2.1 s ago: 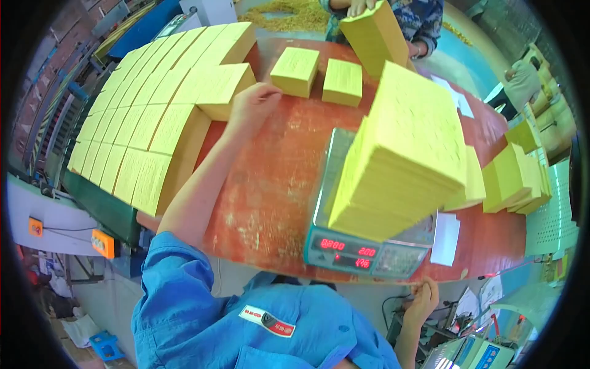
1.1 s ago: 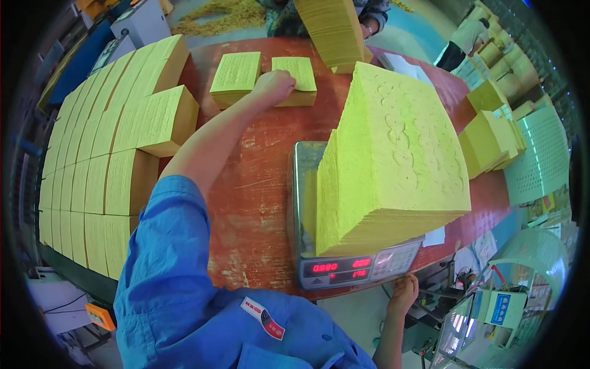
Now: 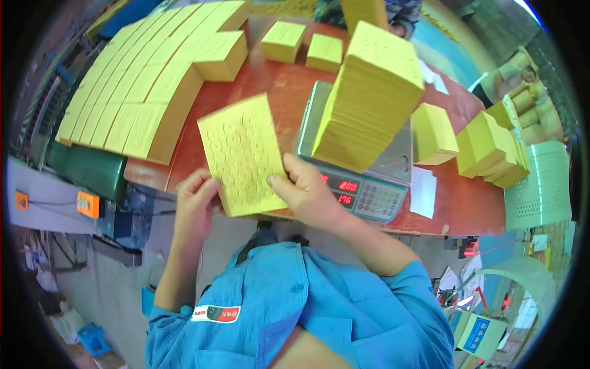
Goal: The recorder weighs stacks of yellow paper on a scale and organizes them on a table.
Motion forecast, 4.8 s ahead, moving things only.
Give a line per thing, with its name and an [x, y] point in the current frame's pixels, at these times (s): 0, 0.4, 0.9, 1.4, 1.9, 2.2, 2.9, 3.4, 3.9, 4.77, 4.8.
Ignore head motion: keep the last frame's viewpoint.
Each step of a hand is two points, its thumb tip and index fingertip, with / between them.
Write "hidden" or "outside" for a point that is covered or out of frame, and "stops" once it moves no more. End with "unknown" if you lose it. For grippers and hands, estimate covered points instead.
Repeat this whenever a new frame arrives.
thin bunch of yellow sheets: [243, 155] [396, 21] [393, 44] hidden hidden hidden hidden hidden hidden hidden hidden
tall stack of yellow paper: [367, 97] [367, 97] [367, 97] [367, 97] [367, 97] [346, 125] [336, 103] [434, 167] [460, 178] [457, 140] [474, 144]
left hand: [215, 177]/[222, 174] [361, 8]/[355, 10] [364, 30]/[360, 30] [252, 15]/[250, 20] outside outside [346, 42]/[341, 54] [454, 123]/[441, 125] [476, 154]/[467, 155] [480, 143]/[491, 114] [474, 148]/[487, 122]
right hand: [274, 178]/[266, 164] [420, 35]/[428, 23] [412, 60]/[419, 50] [456, 110]/[455, 103] [428, 124]/[424, 118] [409, 104]/[404, 101] [340, 176]/[325, 169] [454, 213]/[444, 201] [465, 196]/[456, 193] [449, 183]/[450, 179] [448, 180]/[449, 177]

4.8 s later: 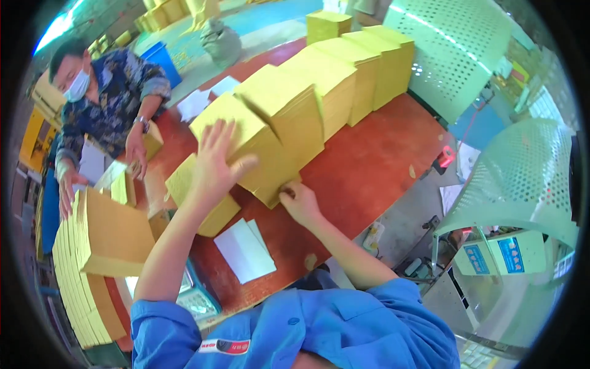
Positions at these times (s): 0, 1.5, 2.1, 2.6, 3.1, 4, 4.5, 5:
tall stack of yellow paper: [249, 148] [229, 114] [188, 143] stops
block of yellow paper: [104, 333] [104, 333] [104, 333] [108, 330] [140, 346] [115, 321] [111, 327] [109, 330]
left hand: [244, 160]/[219, 117] [255, 145]/[236, 135] [147, 318]/[139, 314] [109, 319]/[99, 317] [150, 356]/[129, 346] [124, 318]/[107, 312] [121, 328]/[103, 320] [99, 319]/[85, 310]
right hand: [282, 198]/[284, 190] [439, 90]/[431, 89] [264, 230]/[259, 235] [202, 359]/[200, 359] [165, 359]/[164, 352] [186, 347]/[187, 345] [154, 330]/[149, 325] [154, 327]/[149, 325]

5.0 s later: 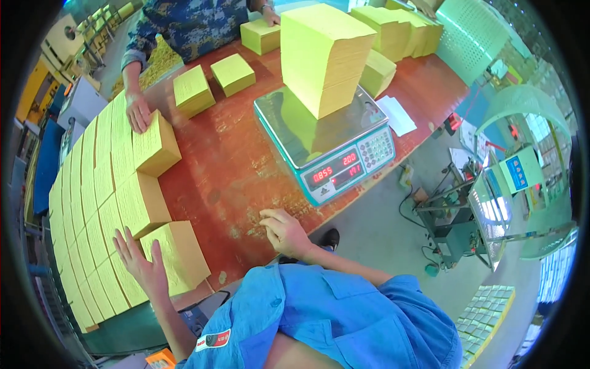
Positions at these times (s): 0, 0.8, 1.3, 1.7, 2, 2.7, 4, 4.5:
uneven stack of yellow paper: [377, 74] [377, 74] [377, 74] [377, 74] [377, 74] [377, 74] [353, 77] [356, 76]
white paper slips: [397, 115] [397, 115] [397, 115] [397, 115] [397, 115] [397, 115] [387, 114] [383, 117]
left hand: [151, 243]/[125, 228] [152, 187]/[132, 174] [141, 144]/[126, 137] [138, 150]/[125, 145] [134, 154]/[124, 149] [209, 224]/[205, 214] [344, 71]/[333, 68] [354, 73]/[342, 67]
right hand: [269, 228]/[264, 224] [270, 229]/[266, 224] [272, 227]/[268, 224] [274, 228]/[268, 224] [273, 227]/[267, 223] [316, 217]/[308, 216] [394, 127]/[389, 117] [389, 132]/[388, 116]

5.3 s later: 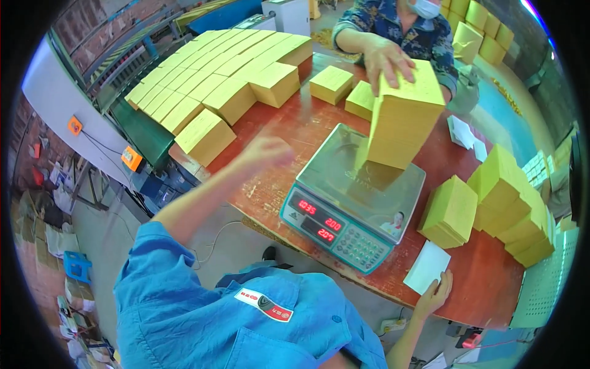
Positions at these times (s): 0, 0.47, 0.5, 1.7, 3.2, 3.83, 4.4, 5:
block of yellow paper: [275, 84] [275, 84] [280, 87] [299, 161] [358, 158] stops
uneven stack of yellow paper: [449, 212] [449, 212] [449, 212] [449, 212] [442, 236] [438, 254] [435, 259] [416, 268]
white paper slips: [428, 268] [427, 265] [427, 265] [427, 265] [456, 280] [454, 296] [465, 283] [465, 285]
left hand: [291, 151]/[293, 157] [284, 71]/[281, 62] [288, 71]/[284, 61] [255, 147]/[286, 142] [441, 220]/[436, 213] [427, 275]/[458, 250] [402, 265]/[442, 255] [386, 265]/[390, 265]
right hand: [438, 282]/[444, 274] [264, 229]/[264, 215] [254, 226]/[254, 214] [276, 209]/[302, 168] [433, 287]/[443, 275] [449, 256]/[452, 242] [449, 265]/[455, 255] [445, 277]/[437, 265]

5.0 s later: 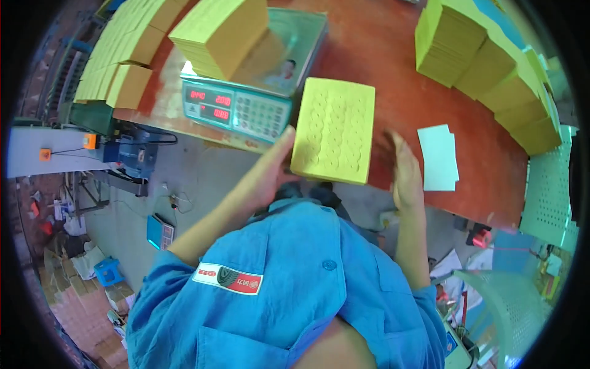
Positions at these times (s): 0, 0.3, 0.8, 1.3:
uneven stack of yellow paper: [334, 130] [343, 137] [335, 149] [333, 154]
left hand: [289, 131]/[312, 135] [319, 135]/[328, 133] [289, 152]/[299, 154] [306, 157]/[317, 155]
right hand: [398, 146]/[388, 133] [366, 120]/[367, 101] [358, 169]/[360, 154] [365, 195]/[365, 189]

